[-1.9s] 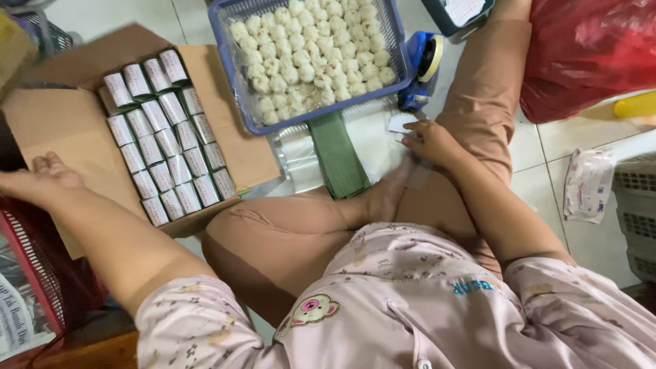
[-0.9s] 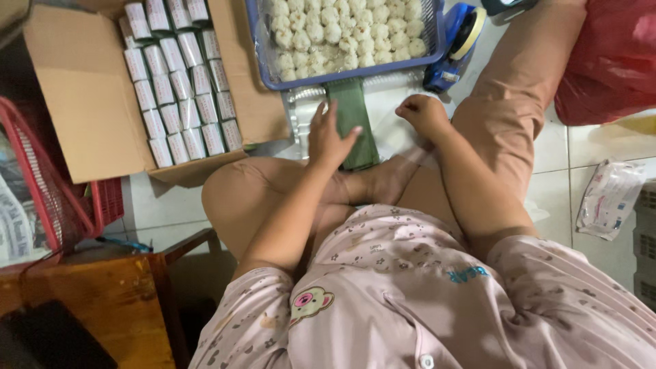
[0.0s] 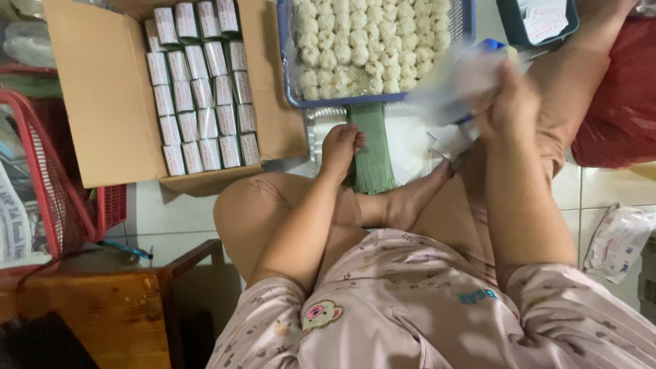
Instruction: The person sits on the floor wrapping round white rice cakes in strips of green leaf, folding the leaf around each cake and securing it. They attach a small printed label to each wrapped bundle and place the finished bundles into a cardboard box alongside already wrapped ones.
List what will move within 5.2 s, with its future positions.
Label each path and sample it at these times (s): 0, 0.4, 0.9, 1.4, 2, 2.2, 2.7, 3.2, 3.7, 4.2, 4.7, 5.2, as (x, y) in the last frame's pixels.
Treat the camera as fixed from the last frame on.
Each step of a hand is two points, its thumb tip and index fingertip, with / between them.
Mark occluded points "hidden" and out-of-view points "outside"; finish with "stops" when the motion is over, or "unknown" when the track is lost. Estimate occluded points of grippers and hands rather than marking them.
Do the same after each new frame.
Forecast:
translucent plastic sheet: (461, 82) (410, 33) (508, 22) (451, 44) (410, 53) (388, 37) (353, 23) (350, 53) (358, 55) (358, 58) (356, 47) (328, 75)
round white rice cake: hidden hidden hidden hidden (356, 64) (356, 64) (356, 64) hidden hidden hidden hidden (330, 84)
left hand: (356, 126)/(358, 127) (332, 109)/(322, 100) (302, 87)/(296, 90) (311, 61)/(313, 68) (300, 96)/(298, 100) (304, 117)/(298, 121) (364, 158)/(356, 154) (363, 158)/(354, 152) (363, 158)/(355, 148) (365, 157)/(358, 145) (366, 157)/(360, 143) (361, 153)/(355, 139)
right hand: (504, 66)/(483, 67) (392, 50)/(397, 38) (515, 16)/(511, 1) (448, 51)/(445, 40) (386, 71)/(388, 71) (396, 56)/(394, 39) (365, 52)/(358, 30) (338, 75)/(333, 66) (328, 77)/(332, 68) (336, 81)/(339, 77) (347, 94)/(346, 94) (329, 91)/(323, 78)

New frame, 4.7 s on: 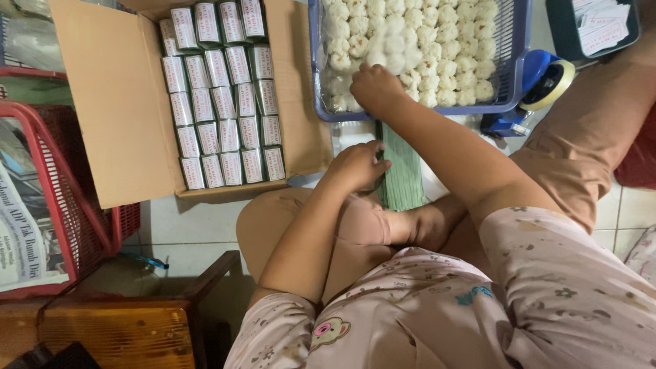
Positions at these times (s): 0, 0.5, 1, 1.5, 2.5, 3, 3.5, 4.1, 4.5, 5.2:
translucent plastic sheet: (390, 51) (356, 81) (408, 121) (404, 156) (421, 185) (428, 186) (422, 190) (425, 179) (446, 190) (423, 168)
round white rice cake: hidden (349, 83) (408, 106) (405, 143) (410, 163) (419, 161) (420, 172) (420, 171) (438, 191) (422, 179)
left hand: (388, 164)/(381, 147) (383, 159)/(376, 143) (378, 108)/(380, 101) (381, 134)/(402, 127) (393, 144)/(407, 139) (388, 152)/(409, 136) (411, 169)/(414, 141) (426, 180)/(430, 137) (412, 201)/(444, 175) (417, 180)/(417, 161)
right hand: (368, 94)/(366, 93) (349, 90)/(343, 76) (423, 100)/(403, 91) (423, 141)/(410, 122) (428, 186)/(430, 162) (424, 193)/(442, 166) (418, 204)/(452, 180) (470, 227)/(477, 225) (470, 171)/(465, 162) (456, 202)/(449, 201)

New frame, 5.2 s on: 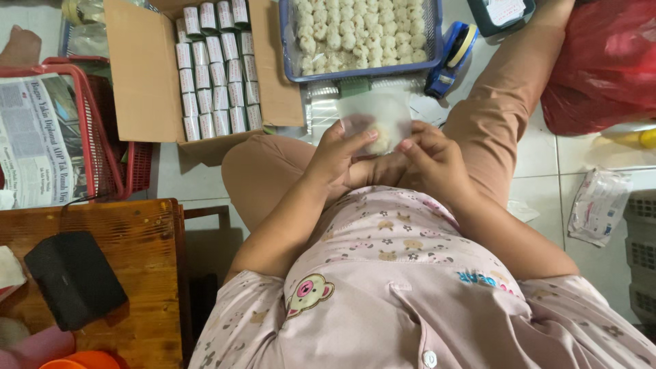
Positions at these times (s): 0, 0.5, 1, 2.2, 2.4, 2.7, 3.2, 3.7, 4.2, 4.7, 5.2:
translucent plastic sheet: (375, 123) (386, 138) (379, 144) (366, 142) (370, 153) (371, 142) (392, 126) (397, 133) (370, 121) (368, 121) (372, 115)
round white rice cake: (380, 138) (384, 147) (377, 152) (366, 146) (372, 140) (380, 133) (391, 123) (397, 131) (371, 124) (369, 127) (374, 134)
green leaf strip: (355, 90) (355, 90) (355, 90) (355, 90) (355, 90) (355, 90) (355, 90) (357, 117) (382, 105) (375, 100) (373, 104)
left hand: (371, 133)/(373, 121) (380, 147)/(380, 131) (378, 142)/(380, 135) (366, 131)/(374, 123) (372, 140)/(379, 134) (370, 136)/(378, 127) (358, 117)/(370, 117) (342, 124)/(331, 127) (351, 125)/(360, 117) (371, 128)/(370, 119) (367, 126)/(372, 120)
right hand: (404, 147)/(400, 150) (385, 129)/(384, 103) (380, 121)/(377, 111) (386, 143)/(379, 131) (390, 155)/(383, 140) (386, 145)/(379, 133) (394, 131)/(397, 122) (402, 127)/(400, 127) (378, 126)/(377, 118) (375, 132)/(379, 121) (394, 159)/(361, 145)

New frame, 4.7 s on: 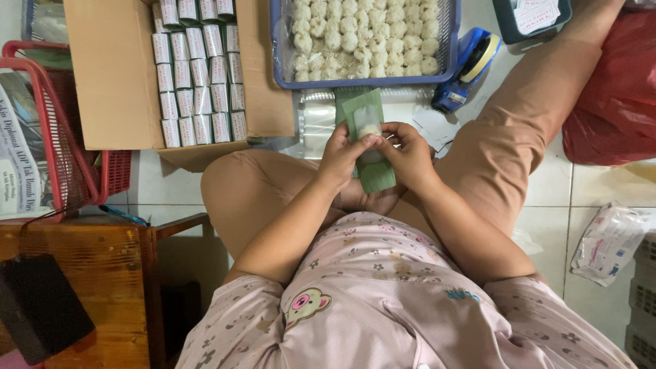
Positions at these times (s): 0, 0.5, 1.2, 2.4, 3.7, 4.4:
translucent plastic sheet: (368, 127) (372, 124) (384, 141) hidden hidden hidden
round white rice cake: (369, 134) (373, 145) (383, 151) hidden hidden hidden
green leaf strip: (369, 144) (366, 161) (371, 156) (372, 168) (371, 149) (379, 155)
left hand: (371, 137)/(371, 126) (367, 134)/(373, 128) (384, 153)/(388, 144) (381, 149)/(387, 139) (378, 157)/(375, 129) (331, 114)/(304, 101)
right hand: (375, 140)/(380, 127) (393, 174)/(358, 160) (386, 177)/(384, 165) (393, 144)/(395, 126) (385, 149)/(390, 120) (395, 149)/(385, 147)

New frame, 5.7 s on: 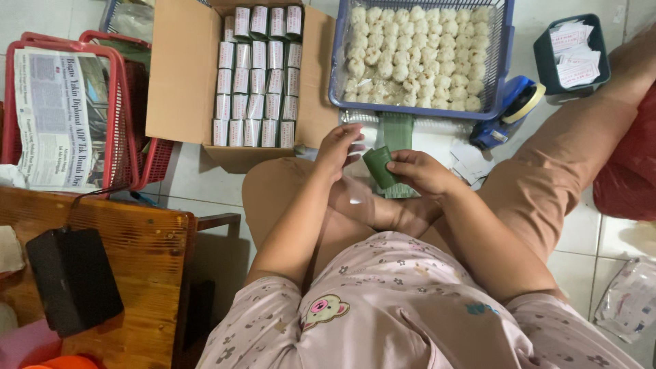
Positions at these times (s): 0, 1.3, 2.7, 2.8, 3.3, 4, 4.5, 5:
green leaf strip: (381, 167) (410, 151) (362, 153) stops
clear glossy plastic wrapper: (355, 184) (402, 173) (361, 181) (363, 181) (364, 180) (370, 172) (385, 150) (372, 169)
left hand: (359, 134)/(360, 130) (406, 164)/(402, 141) (361, 154)/(354, 137) (363, 154)/(355, 137) (365, 156)/(357, 138) stops
right hand: (393, 163)/(383, 159) (421, 164)/(413, 149) (450, 162)/(460, 152) (450, 163)/(460, 155) (448, 161)/(462, 146) (441, 158)/(449, 149) (412, 185)/(428, 161) (425, 169)/(428, 166)

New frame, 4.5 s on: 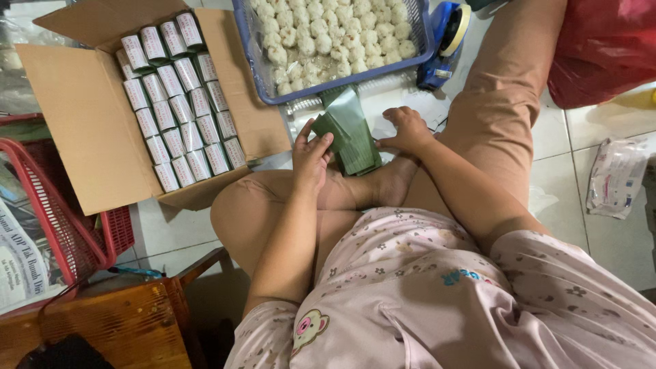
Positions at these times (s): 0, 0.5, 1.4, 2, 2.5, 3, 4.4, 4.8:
green leaf strip: (326, 130) (325, 132) (346, 131) (346, 130) (358, 144) (360, 144) (369, 151) (364, 154)
clear glossy plastic wrapper: (340, 123) (335, 147) (353, 144) (351, 143) (356, 137) (362, 148) (369, 151) (363, 152)
small printed label: hidden hidden (349, 128) (347, 130) (359, 146) (361, 145) (370, 150) (364, 152)
left hand: (328, 137)/(313, 119) (328, 137)/(313, 120) (344, 135)/(326, 115) (345, 136)/(326, 115) (356, 144)/(351, 125) (360, 141)/(352, 132) (363, 144)/(363, 137) (361, 144)/(362, 137)
right hand: (380, 146)/(387, 116) (387, 125)/(388, 121) (358, 126)/(360, 127) (357, 131)/(361, 126) (382, 119)/(357, 116) (389, 137)/(380, 102) (377, 155)/(386, 134) (385, 159)/(373, 147)

